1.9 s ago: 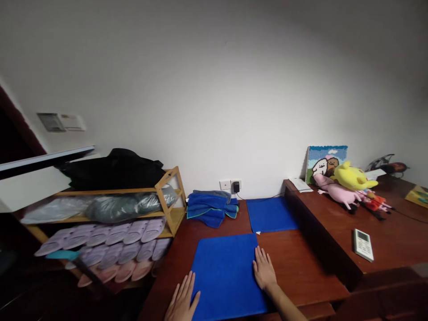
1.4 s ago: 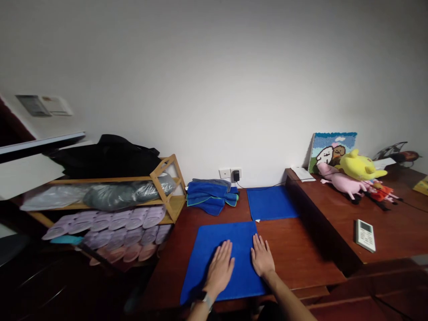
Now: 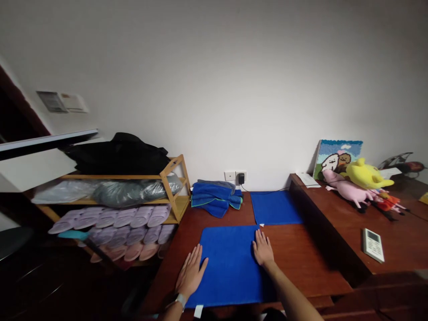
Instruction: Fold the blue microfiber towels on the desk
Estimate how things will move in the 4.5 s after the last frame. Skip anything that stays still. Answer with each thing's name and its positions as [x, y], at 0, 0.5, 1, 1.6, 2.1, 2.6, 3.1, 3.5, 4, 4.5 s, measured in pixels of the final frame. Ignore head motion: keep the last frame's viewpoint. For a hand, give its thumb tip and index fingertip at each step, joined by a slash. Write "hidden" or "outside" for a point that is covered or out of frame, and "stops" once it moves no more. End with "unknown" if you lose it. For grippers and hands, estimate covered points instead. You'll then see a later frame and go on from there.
left hand: [206, 260]/[201, 245] [206, 262]/[202, 246] [253, 246]/[251, 231] [204, 251]/[200, 238] [202, 253]/[199, 239] [200, 249]/[196, 236] [257, 236]/[255, 226] [227, 237]/[223, 226] [193, 256]/[192, 244] [193, 257]/[191, 247]

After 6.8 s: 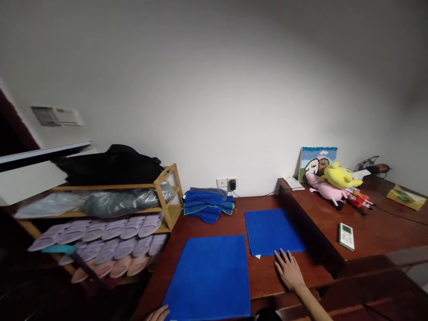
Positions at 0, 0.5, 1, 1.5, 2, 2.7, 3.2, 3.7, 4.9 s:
blue microfiber towel: [213, 276] [213, 276] [210, 276] [218, 290] [271, 224] [278, 244] [277, 246] [278, 249] [269, 213]
right hand: [276, 264]/[275, 252] [275, 294]/[273, 279] [248, 303]/[240, 302] [279, 250]/[272, 244] [307, 197]/[303, 196] [316, 264]/[309, 260] [318, 268]/[310, 264] [316, 268]/[310, 263] [259, 221]/[263, 214]

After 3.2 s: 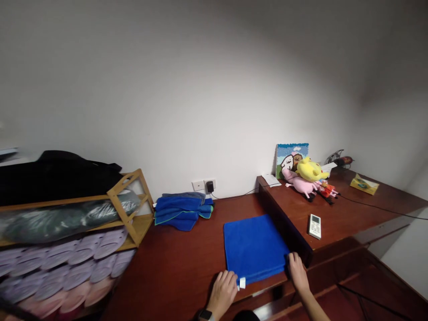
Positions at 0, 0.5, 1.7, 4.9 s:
blue microfiber towel: [255, 247] [256, 251] [248, 213] [248, 213]
blue microfiber towel: [182, 214] [182, 214] [182, 214] [203, 275]
left hand: [232, 282]/[238, 281] [234, 290]/[238, 291] [159, 286]/[161, 273] [194, 253]/[200, 252]
right hand: [294, 264]/[287, 260] [292, 264]/[287, 259] [239, 223]/[243, 216] [232, 280]/[231, 285]

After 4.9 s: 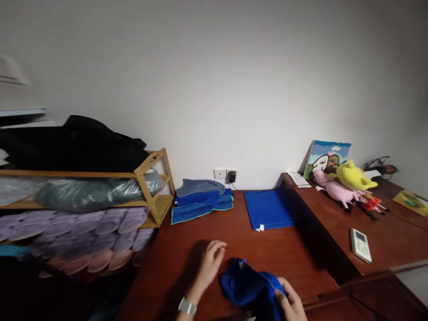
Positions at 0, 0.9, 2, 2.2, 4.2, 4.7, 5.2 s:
blue microfiber towel: [253, 288] outside outside outside outside hidden outside
left hand: [222, 246]/[226, 244] [251, 304]/[259, 300] unknown
right hand: [276, 293]/[268, 293] outside outside outside [382, 255]/[348, 241] outside outside

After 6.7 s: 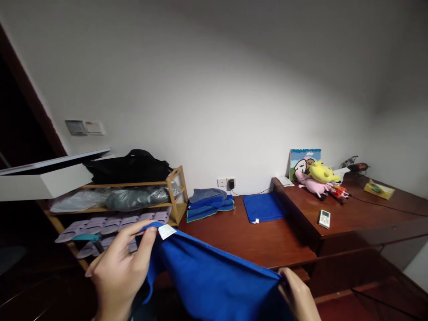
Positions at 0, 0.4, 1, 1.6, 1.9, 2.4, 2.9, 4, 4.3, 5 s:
blue microfiber towel: [217, 284] [198, 291] [229, 276] [231, 213] [230, 233] [231, 251] stops
left hand: [152, 232]/[151, 224] [94, 244]/[84, 237] [126, 247]/[118, 255] [157, 216]/[156, 218] [169, 260]/[170, 260] [165, 286]/[169, 282] [177, 254]/[181, 253] [192, 239]/[192, 230] stops
right hand: [279, 280]/[277, 277] [288, 283]/[288, 284] [336, 257]/[330, 248] [300, 202]/[298, 200] [292, 238]/[290, 237] [294, 259]/[291, 258] [276, 233]/[273, 232] [262, 229]/[262, 222] [216, 237]/[216, 229] [274, 226]/[275, 221]

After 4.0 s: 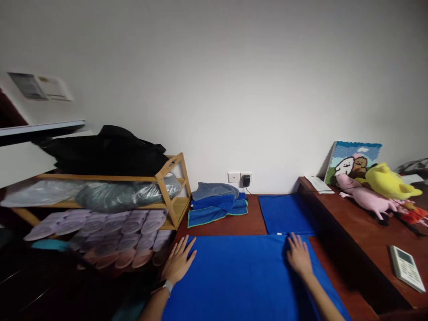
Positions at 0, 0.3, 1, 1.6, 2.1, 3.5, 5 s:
right hand: [287, 249]/[285, 236] [225, 256]/[225, 241] [303, 246]/[302, 236] [246, 254]/[244, 239] [304, 246]/[302, 236] [299, 242]/[300, 233] [239, 262]/[240, 244]

